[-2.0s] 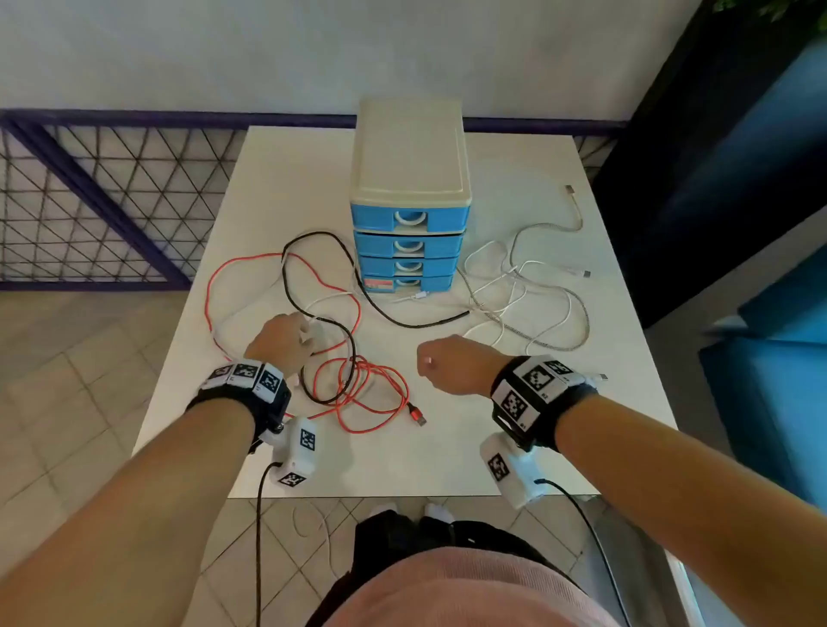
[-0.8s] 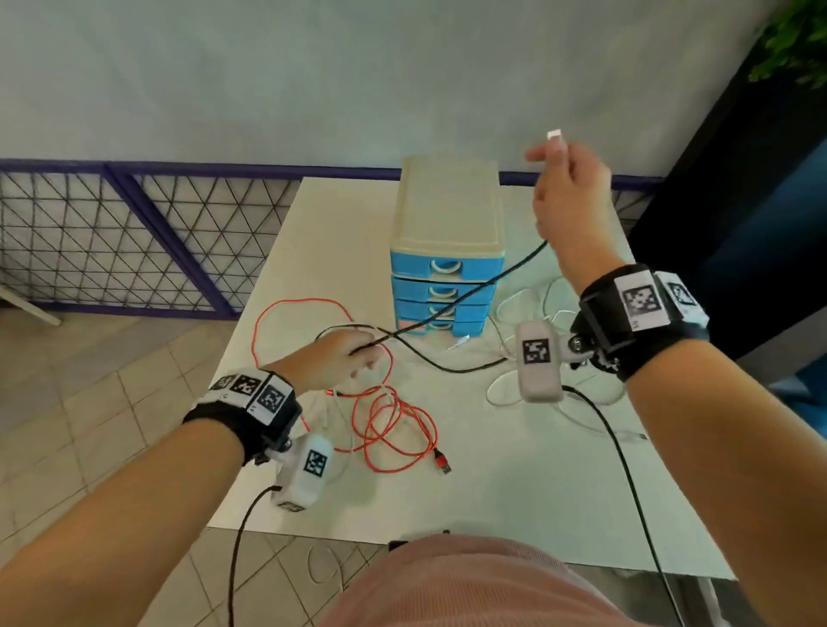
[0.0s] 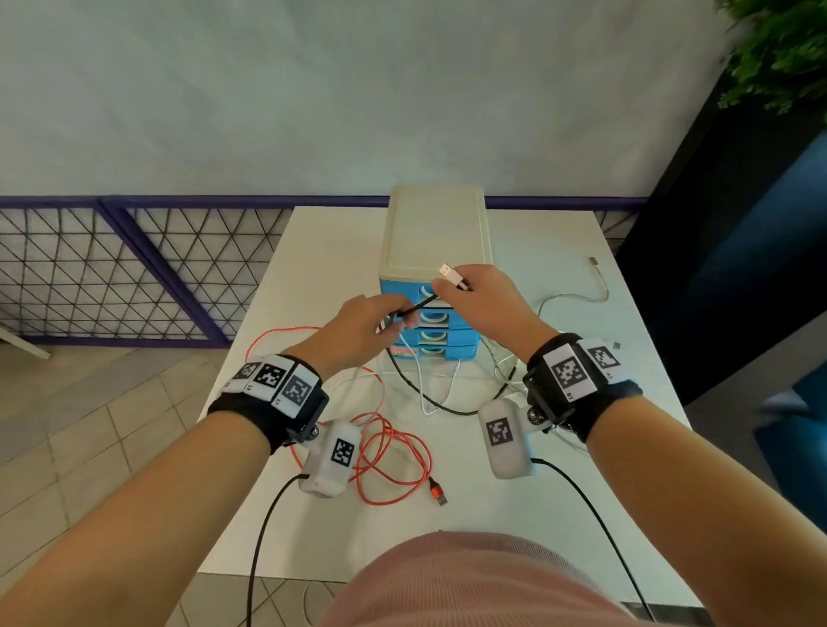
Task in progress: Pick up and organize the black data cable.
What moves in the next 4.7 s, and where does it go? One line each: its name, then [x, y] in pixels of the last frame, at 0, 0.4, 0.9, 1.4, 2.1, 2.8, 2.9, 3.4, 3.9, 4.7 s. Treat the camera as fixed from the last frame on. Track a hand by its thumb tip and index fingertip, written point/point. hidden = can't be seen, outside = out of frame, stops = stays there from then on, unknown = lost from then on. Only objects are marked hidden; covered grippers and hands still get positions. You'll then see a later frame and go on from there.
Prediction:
black data cable: [416, 389] [404, 303] [424, 303] [445, 291] [423, 182] [377, 248] [370, 313] [349, 323] [443, 412] [426, 360]
white data cable: [424, 398] [424, 398] [424, 398] [424, 398] [424, 398] [424, 398] [424, 398] [424, 398] [449, 330] [361, 376]
left hand: [400, 320]/[413, 323] [365, 340]/[362, 347] [335, 356]/[338, 367] [400, 365]/[389, 386] [388, 281]/[393, 300] [276, 281]/[267, 281] [302, 294]/[295, 299] [432, 425]/[423, 417] [444, 345]/[446, 365] [284, 335]/[257, 336]
right hand: [437, 278]/[459, 301] [476, 246]/[497, 262] [511, 190]/[522, 204] [559, 165]/[551, 190] [530, 190]/[527, 224] [429, 318]/[446, 340] [428, 309]/[439, 331] [435, 318]/[438, 334] [453, 293]/[430, 316] [535, 205]/[518, 223]

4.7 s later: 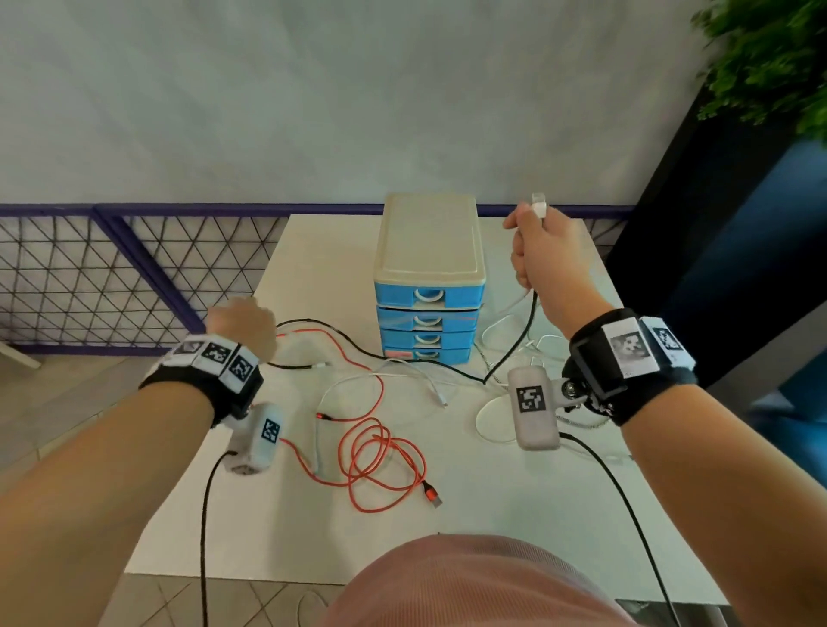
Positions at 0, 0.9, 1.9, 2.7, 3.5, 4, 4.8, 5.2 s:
black data cable: [420, 361] [422, 365] [425, 360] [429, 360] [425, 360] [420, 362] [425, 368] [436, 313]
white data cable: [375, 375] [375, 375] [375, 375] [375, 375] [375, 375] [347, 358] [442, 296] [446, 306]
left hand: [281, 338]/[254, 339] [319, 372]/[337, 310] [299, 388]/[290, 385] [329, 304]/[315, 272] [334, 421]/[298, 374] [304, 344]/[310, 316] [466, 312]/[460, 286] [409, 351]/[402, 367]
right hand: [523, 209]/[508, 227] [460, 279]/[451, 293] [462, 289]/[448, 299] [454, 293]/[440, 302] [453, 302]/[442, 314] [440, 294]/[429, 304] [452, 212]/[441, 230] [531, 166]/[516, 185]

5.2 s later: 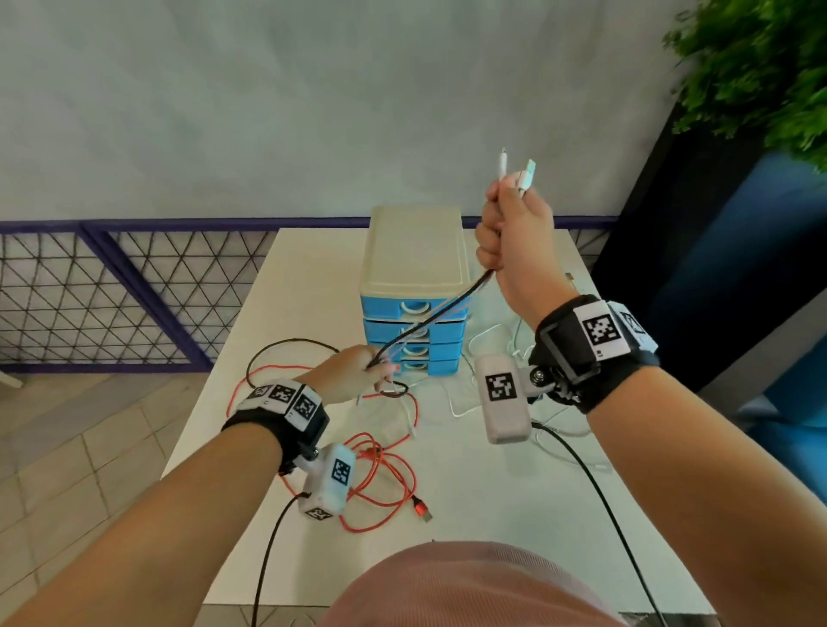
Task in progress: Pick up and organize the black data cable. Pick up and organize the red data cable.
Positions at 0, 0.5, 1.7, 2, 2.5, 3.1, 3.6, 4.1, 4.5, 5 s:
black data cable: [420, 326] [433, 373] [468, 414] [417, 315] [390, 342] [432, 289] [393, 301] [355, 317] [368, 398] [390, 406]
white data cable: [420, 321] [406, 345] [403, 385] [396, 334] [411, 345] [424, 284] [392, 209] [386, 339] [412, 402] [449, 408]
left hand: [395, 364]/[388, 380] [351, 364]/[342, 367] [411, 352]/[410, 363] [390, 346]/[380, 364] [395, 371]/[377, 334] [347, 361]/[338, 379] [265, 259]/[258, 274] [287, 415]/[281, 405] [396, 480]/[399, 479] [422, 479]/[425, 471]
right hand: [508, 181]/[494, 200] [523, 226]/[519, 238] [409, 390]/[424, 388] [443, 330]/[457, 351] [444, 318]/[461, 335] [541, 238]/[539, 244] [487, 260]/[488, 278] [431, 353]/[446, 362] [438, 382]/[422, 346] [481, 299]/[470, 317]

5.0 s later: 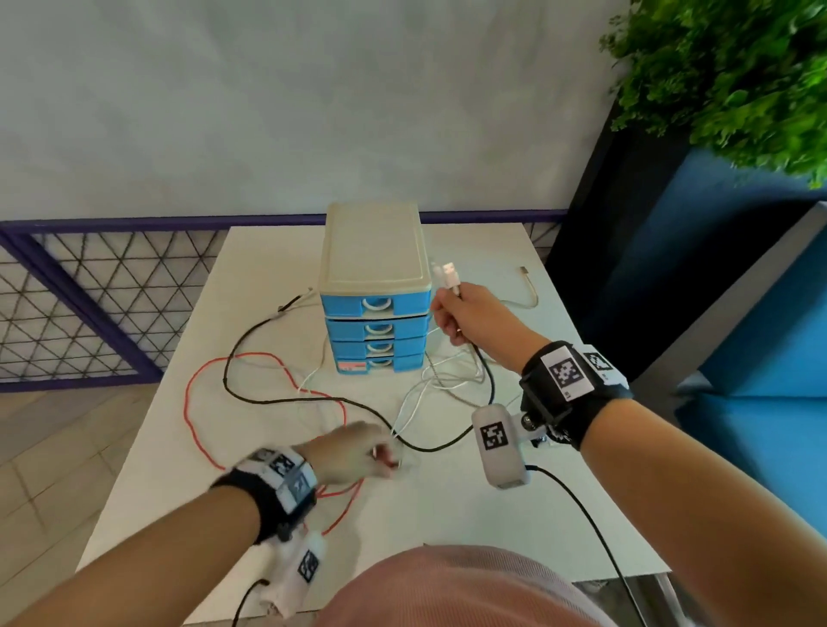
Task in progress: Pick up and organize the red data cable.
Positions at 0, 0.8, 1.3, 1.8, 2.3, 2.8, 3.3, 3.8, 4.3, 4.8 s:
black data cable: [355, 403] [364, 413] [373, 401] [389, 407] [402, 406] [386, 396] [416, 418] [393, 401] [386, 406] [391, 413]
red data cable: [339, 489] [317, 429] [311, 379] [405, 406] [347, 429] [334, 415] [412, 389] [373, 420] [339, 448] [352, 460]
white data cable: [413, 401] [392, 424] [398, 425] [412, 417] [397, 444] [386, 447] [407, 433] [404, 441] [393, 450] [400, 450]
grey-white braided data cable: hidden hidden hidden hidden [470, 402] [443, 386] [510, 347] [439, 437] [421, 430] [440, 440]
left hand: [391, 474]/[393, 466] [390, 329]/[393, 325] [264, 406]/[253, 381] [432, 294]/[447, 284] [380, 293]/[392, 307] [363, 291]/[372, 306] [415, 292]/[433, 301] [411, 282]/[421, 296] [358, 279]/[380, 280] [396, 294]/[408, 306]
right hand: [441, 292]/[431, 310] [389, 226]/[375, 238] [456, 216]/[446, 232] [423, 266]/[406, 282] [461, 364]/[458, 371] [461, 408]/[458, 400] [448, 288]/[450, 304] [422, 288]/[405, 311] [395, 244]/[375, 256] [437, 327]/[431, 342]

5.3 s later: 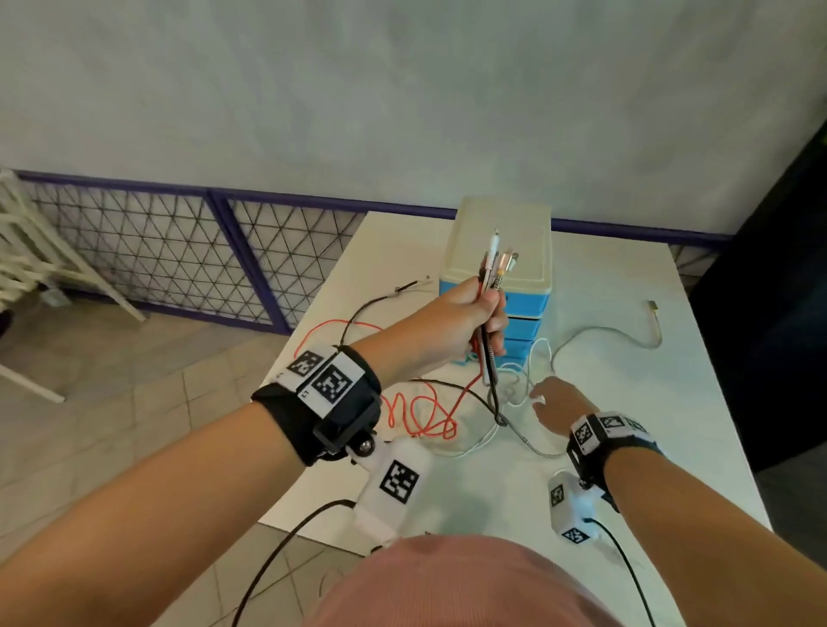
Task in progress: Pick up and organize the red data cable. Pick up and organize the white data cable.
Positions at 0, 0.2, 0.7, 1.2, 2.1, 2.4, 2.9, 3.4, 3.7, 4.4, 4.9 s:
black data cable: [476, 394] [476, 390] [487, 402] [489, 404] [496, 342] [484, 333] [456, 392] [503, 437] [509, 446] [488, 407] [522, 389]
red data cable: [423, 414] [425, 410] [449, 397] [457, 405] [473, 348] [450, 321] [484, 392] [506, 431] [511, 430] [442, 431] [425, 407]
white data cable: [472, 446] [478, 442] [491, 438] [487, 437] [489, 341] [478, 327] [442, 386] [489, 405] [489, 407] [512, 387] [537, 390]
grey-white braided data cable: [523, 441] [526, 438] [532, 431] [509, 387] [492, 348] [492, 332] [450, 392] [501, 406] [501, 410] [508, 394] [547, 397]
white data cable: [558, 349] [587, 330] [567, 335] [555, 356] [514, 353] [502, 344] [481, 423] [519, 457] [523, 467] [538, 419] [566, 424]
left hand: [496, 292]/[504, 311] [485, 280]/[497, 298] [519, 256]/[531, 264] [514, 255]/[523, 266] [467, 379]/[447, 388] [389, 326]/[377, 338] [394, 346]/[421, 301] [549, 285]/[552, 263] [534, 267]/[549, 278] [555, 326]/[544, 378] [511, 358]/[489, 374]
right hand: [538, 400]/[530, 398] [535, 360]/[524, 360] [540, 229]/[560, 215] [520, 210]/[507, 250] [611, 183]/[590, 209] [626, 180]/[610, 211] [534, 270]/[526, 295] [507, 305]/[514, 329] [503, 309]/[510, 326] [576, 246]/[558, 282] [507, 304]/[527, 332]

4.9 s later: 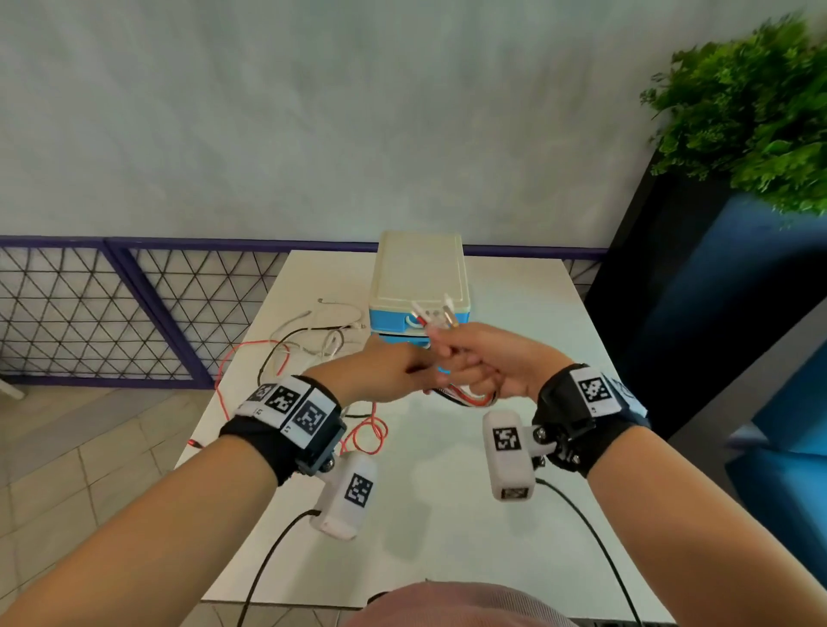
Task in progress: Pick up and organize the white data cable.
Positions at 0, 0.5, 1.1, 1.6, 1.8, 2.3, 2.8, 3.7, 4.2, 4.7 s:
black data cable: [455, 398] [453, 415] [477, 424] [477, 413] [472, 429] [399, 359] [401, 355] [455, 385] [418, 399] [440, 378]
red data cable: [368, 430] [455, 402] [469, 403] [467, 392] [467, 408] [389, 358] [388, 363] [450, 373] [405, 408] [364, 485]
white data cable: [468, 397] [466, 412] [482, 417] [483, 407] [480, 421] [384, 366] [377, 376] [459, 386] [398, 407] [436, 377]
grey-white braided data cable: [476, 401] [477, 402] [487, 420] [452, 380] [488, 419] [376, 372] [369, 388] [460, 390] [396, 410] [433, 381]
white data cable: [472, 398] [470, 414] [485, 421] [488, 411] [484, 425] [380, 369] [372, 384] [459, 390] [398, 410] [436, 379]
left hand: [442, 372]/[425, 390] [445, 386]/[433, 374] [445, 386]/[440, 359] [428, 366]/[385, 386] [423, 356]/[387, 378] [392, 331]/[388, 380] [390, 354]/[390, 379] [439, 353]/[435, 352] [441, 370]/[434, 401] [444, 397]/[432, 430]
right hand: [431, 323]/[452, 346] [431, 323]/[404, 327] [421, 351]/[414, 367] [425, 349]/[420, 369] [417, 371]/[419, 395] [429, 343]/[430, 363] [429, 336]/[430, 358] [420, 312]/[424, 338] [420, 311]/[414, 342] [481, 283]/[467, 311]

